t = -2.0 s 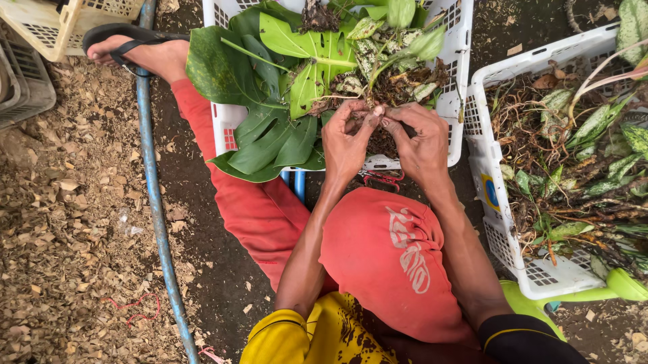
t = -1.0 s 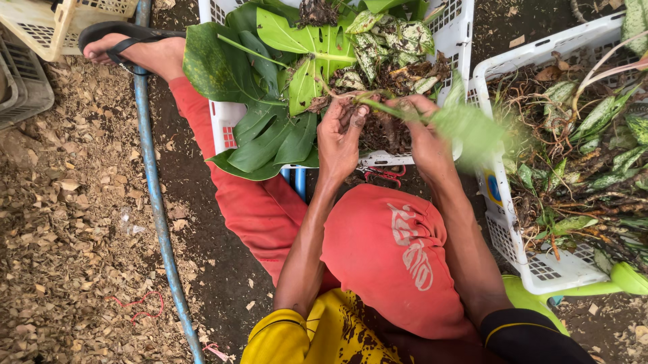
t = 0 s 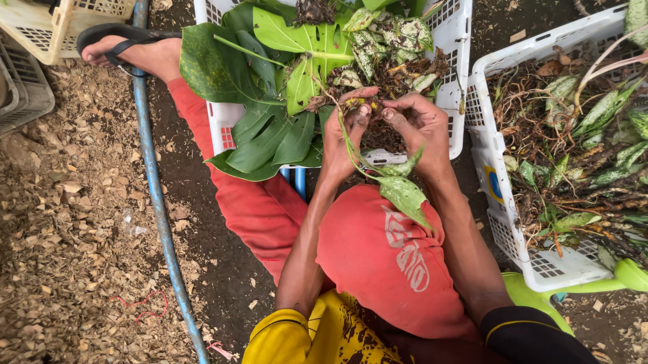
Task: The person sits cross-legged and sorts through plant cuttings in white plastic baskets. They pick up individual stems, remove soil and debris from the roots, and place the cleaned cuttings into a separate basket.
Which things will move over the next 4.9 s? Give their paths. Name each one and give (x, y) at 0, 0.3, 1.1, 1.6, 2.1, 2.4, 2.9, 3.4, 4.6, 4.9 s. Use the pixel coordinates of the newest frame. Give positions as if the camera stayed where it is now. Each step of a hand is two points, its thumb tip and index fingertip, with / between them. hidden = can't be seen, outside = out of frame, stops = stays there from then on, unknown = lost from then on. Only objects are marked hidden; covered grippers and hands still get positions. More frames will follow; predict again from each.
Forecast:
leafy plant cutting with thick brown stem: (354, 131) (349, 129) (341, 88) (342, 86) (343, 92) (332, 91) (338, 90) (336, 95) (357, 99) (372, 103)
left hand: (366, 109)/(370, 93) (360, 108)/(363, 92) (347, 103)/(355, 83) (345, 104)/(357, 89) (357, 111)/(351, 88) (350, 109)/(343, 87) (353, 112)/(349, 89) (347, 112)/(342, 92) (361, 122)/(360, 107) (374, 123)/(371, 109)
right hand: (391, 111)/(390, 106) (404, 103)/(400, 101) (379, 126)/(378, 114) (384, 128)/(382, 116) (396, 114)/(391, 108) (389, 126)/(389, 118) (389, 124)/(388, 121) (380, 131)/(385, 125) (380, 125)/(384, 119) (389, 113)/(388, 111)

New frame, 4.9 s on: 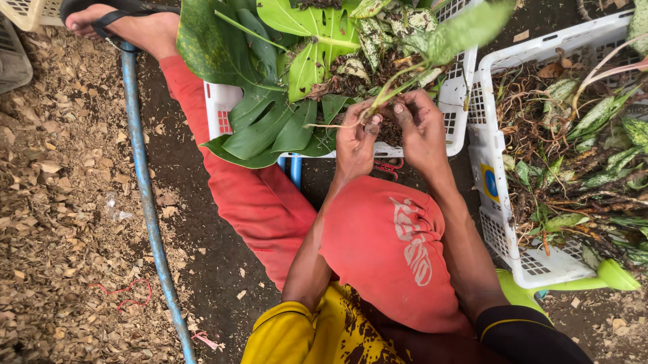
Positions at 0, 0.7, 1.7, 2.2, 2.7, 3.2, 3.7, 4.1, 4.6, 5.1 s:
leafy plant cutting with thick brown stem: (381, 97) (380, 117) (612, 19) outside outside outside outside outside outside (499, 4)
left hand: (381, 117)/(379, 103) (384, 115)/(380, 85) (605, 35)/(582, 17) outside outside (482, 37)/(502, 11) (480, 31)/(494, 2) (504, 35)/(502, 13) (528, 34)/(521, 18) (514, 58)/(497, 45)
right hand: (397, 109)/(396, 106) (409, 106)/(411, 106) (602, 54)/(623, 56) outside (487, 32)/(498, 6) (515, 27)/(519, 21) (516, 26)/(526, 25) (526, 7)/outside (532, 22)/(537, 17) (517, 33)/(518, 31)

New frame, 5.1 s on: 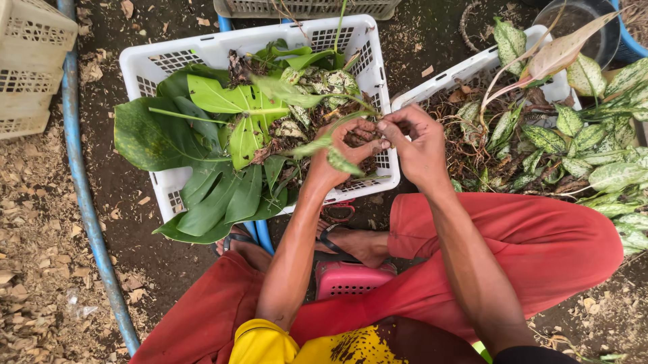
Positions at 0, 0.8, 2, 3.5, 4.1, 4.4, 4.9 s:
leafy plant cutting with thick brown stem: (364, 107) (370, 113) (404, 115) (401, 108) (413, 106) stops
left hand: (387, 146)/(374, 135) (375, 138)/(371, 139) (375, 138)/(375, 133) (372, 134)/(368, 122) (379, 139)/(372, 142) (378, 138)/(373, 131) (379, 138)/(381, 133)
right hand: (385, 126)/(385, 124) (389, 127)/(384, 120) (418, 109)/(409, 114) (424, 106)/(403, 104) (409, 116)/(411, 102) stops

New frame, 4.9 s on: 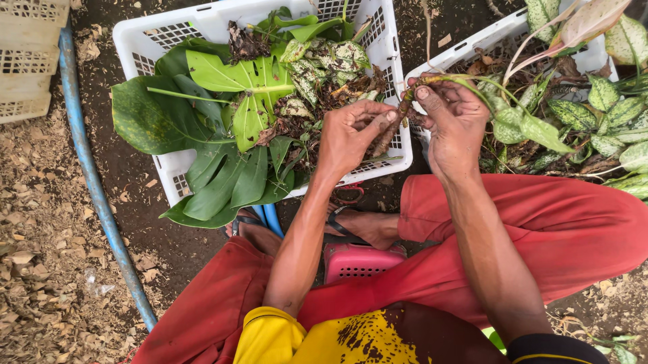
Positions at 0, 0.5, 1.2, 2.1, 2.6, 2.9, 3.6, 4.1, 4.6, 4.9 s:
left hand: (391, 116)/(393, 111) (397, 123)/(391, 120) (386, 112)/(389, 113) (394, 122)/(392, 111) (388, 110)/(381, 99) (383, 110)/(380, 97) (386, 111)/(381, 103) (372, 103)/(373, 99) (386, 127)/(380, 115) (394, 125)/(387, 105)
right hand: (423, 92)/(425, 78) (431, 87)/(440, 72) (423, 91)/(424, 76) (439, 90)/(430, 69) (437, 85)/(427, 73) (427, 94)/(421, 82) (440, 92)/(431, 81) (430, 102)/(420, 88) (428, 93)/(418, 69) (425, 94)/(415, 75)

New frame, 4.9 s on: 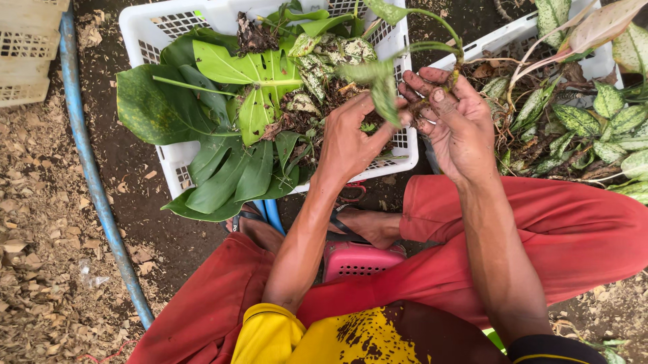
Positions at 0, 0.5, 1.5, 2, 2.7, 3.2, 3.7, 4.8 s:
leafy plant cutting with thick brown stem: (450, 79) (437, 82) (444, 85) (442, 91) (428, 88) (431, 87) (422, 89) (433, 84)
left hand: (404, 122)/(397, 101) (391, 112)/(387, 106) (397, 117)/(392, 106) (396, 117)/(393, 104) (401, 120)/(395, 109) (391, 110)/(387, 106) (385, 117)/(382, 105) (396, 113)/(394, 102)
right hand: (436, 91)/(426, 71) (424, 99)/(414, 83) (428, 94)/(422, 76) (429, 99)/(420, 77) (420, 103)/(419, 100) (425, 101)/(424, 100) (421, 102)/(420, 101) (423, 96)/(421, 96)

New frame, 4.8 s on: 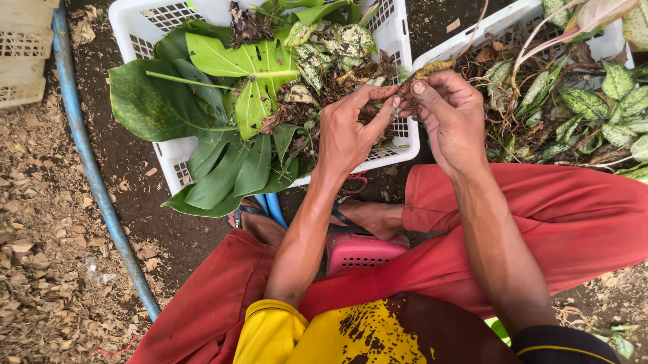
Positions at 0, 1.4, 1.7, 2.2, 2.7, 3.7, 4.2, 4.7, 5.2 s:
leafy plant cutting with thick brown stem: (429, 71) (449, 71) (450, 73) (452, 75) (452, 74) (452, 73) (449, 72) (447, 78) (445, 81)
left hand: (392, 102)/(389, 91) (403, 112)/(397, 102) (392, 105)/(389, 102) (395, 114)/(400, 99) (393, 109)/(394, 106) (392, 104)/(394, 102) (401, 113)/(393, 107) (388, 100)/(391, 90) (389, 98)/(388, 86)
right hand: (419, 84)/(417, 84) (432, 78)/(437, 67) (430, 82)/(434, 70) (433, 82)/(440, 69) (436, 81)/(441, 68) (438, 81)/(442, 69) (441, 81)/(443, 66) (450, 80)/(436, 67) (438, 84)/(430, 72)

